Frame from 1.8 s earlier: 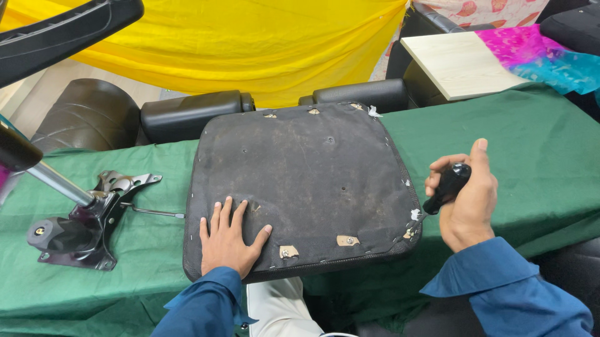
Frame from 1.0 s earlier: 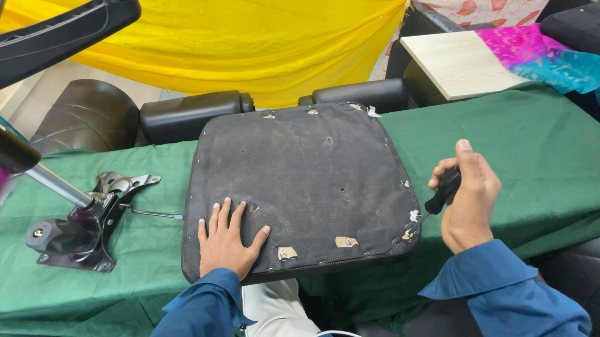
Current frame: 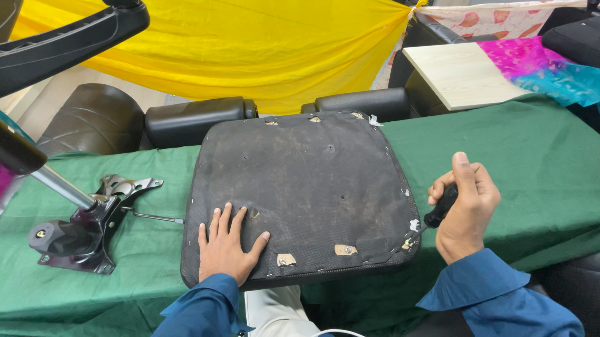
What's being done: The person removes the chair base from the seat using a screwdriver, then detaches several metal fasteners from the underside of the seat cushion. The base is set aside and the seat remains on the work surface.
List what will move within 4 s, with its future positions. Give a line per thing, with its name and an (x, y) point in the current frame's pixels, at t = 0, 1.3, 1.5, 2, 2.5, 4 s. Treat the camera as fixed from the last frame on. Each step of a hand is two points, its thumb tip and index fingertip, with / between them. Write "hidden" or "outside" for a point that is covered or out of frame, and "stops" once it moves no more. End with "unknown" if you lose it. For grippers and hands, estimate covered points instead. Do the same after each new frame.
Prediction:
right hand: (464, 155)/(452, 182) (470, 153)/(459, 176) (481, 150)/(450, 175) (471, 148)/(447, 173) (477, 150)/(457, 175) (460, 175)/(453, 164)

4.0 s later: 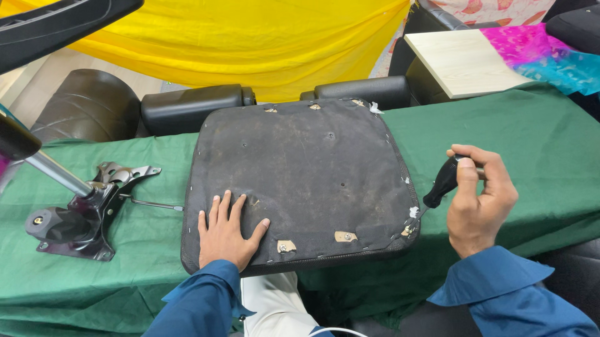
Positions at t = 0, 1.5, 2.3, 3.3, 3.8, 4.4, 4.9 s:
black-handled screwdriver: (436, 195) (438, 196) (444, 198) stops
left hand: (266, 222)/(240, 195) (266, 225)/(240, 196) (270, 234)/(241, 199) stops
right hand: (464, 164)/(458, 152) (452, 164)/(462, 154) (466, 165)/(471, 158) (470, 176)/(472, 159) (470, 173)/(477, 159) (479, 175)/(478, 156) (470, 170)/(476, 155)

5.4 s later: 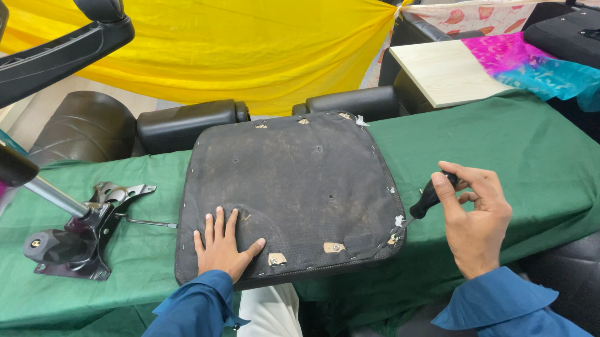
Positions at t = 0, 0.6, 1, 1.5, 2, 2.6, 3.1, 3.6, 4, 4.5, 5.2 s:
right hand: (437, 179)/(444, 165) (434, 177)/(442, 159) (428, 180)/(435, 171) (437, 178)/(442, 167) (443, 169)/(443, 172) (438, 176)/(445, 174) (441, 175)/(442, 166) (438, 173)/(438, 161) (448, 174)/(446, 161) (440, 169)/(442, 157) (445, 173)/(440, 160)

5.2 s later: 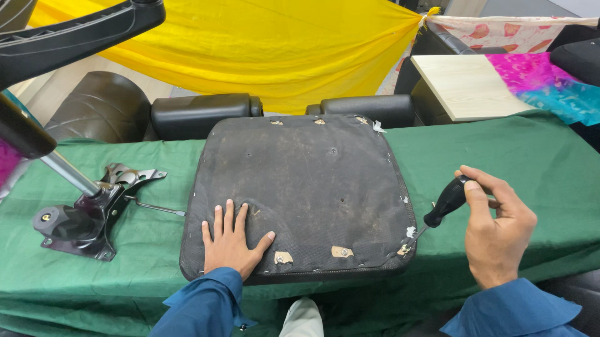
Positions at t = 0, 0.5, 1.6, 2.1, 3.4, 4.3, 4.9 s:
black-handled screwdriver: (438, 213) (434, 211) (420, 199) (425, 205) (434, 205) (428, 203) (434, 206)
small metal screw: (405, 247) (405, 244) (400, 232) (400, 236) (398, 234) (400, 233) (402, 236)
left hand: (272, 235)/(241, 204) (272, 234)/(241, 203) (274, 233)/(244, 199) (272, 227)/(242, 197) (267, 222)/(240, 202) stops
right hand: (470, 184)/(466, 171) (459, 182)/(460, 169) (426, 167)/(439, 162) (447, 180)/(446, 165) (453, 169)/(458, 167) (445, 179)/(458, 159) (460, 179)/(460, 165)

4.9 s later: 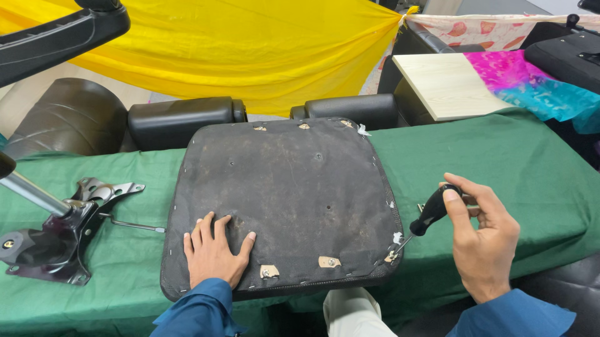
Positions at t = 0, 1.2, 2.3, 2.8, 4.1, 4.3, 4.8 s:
black-handled screwdriver: (424, 222) (418, 225) (419, 218) (429, 203) (434, 196) (445, 205) (445, 205)
left hand: (252, 236)/(224, 217) (345, 244)/(335, 229) (392, 261)/(385, 251) (396, 257)/(385, 251) (392, 264)/(389, 252) (390, 267)/(389, 250) (387, 269)/(389, 250)
right hand: (449, 195)/(449, 179) (440, 191)/(434, 174) (430, 185)/(437, 175) (462, 170)/(461, 150) (426, 206)/(424, 206) (392, 249)/(398, 249) (388, 257)/(393, 249)

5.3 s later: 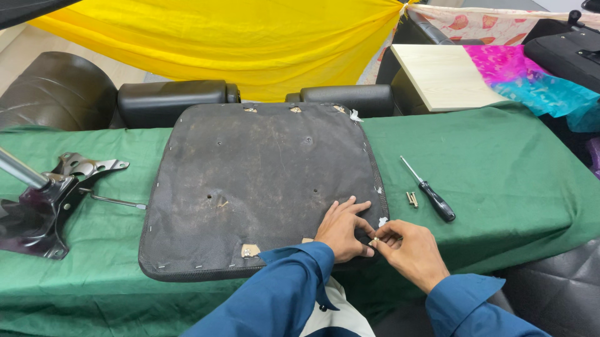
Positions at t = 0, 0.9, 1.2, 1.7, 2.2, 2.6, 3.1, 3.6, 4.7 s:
small metal screw: (373, 242) (373, 242) (370, 229) (365, 207) (358, 211) (352, 205) (376, 207) (406, 195) (403, 202)
left hand: (371, 255)/(373, 237) (364, 252)/(362, 204) (330, 237)/(318, 187) (346, 201)/(340, 210) (355, 207)/(352, 216) (349, 206)/(347, 201) (305, 197)/(302, 177) (288, 203)/(277, 177) (288, 205)/(277, 180)
right hand: (375, 241)/(378, 234) (376, 246)/(370, 234) (374, 244)/(379, 237) (369, 215)/(369, 208) (362, 217)/(362, 208) (360, 210)/(354, 207) (385, 211)/(378, 209) (408, 198)/(411, 197) (430, 207)/(443, 201)

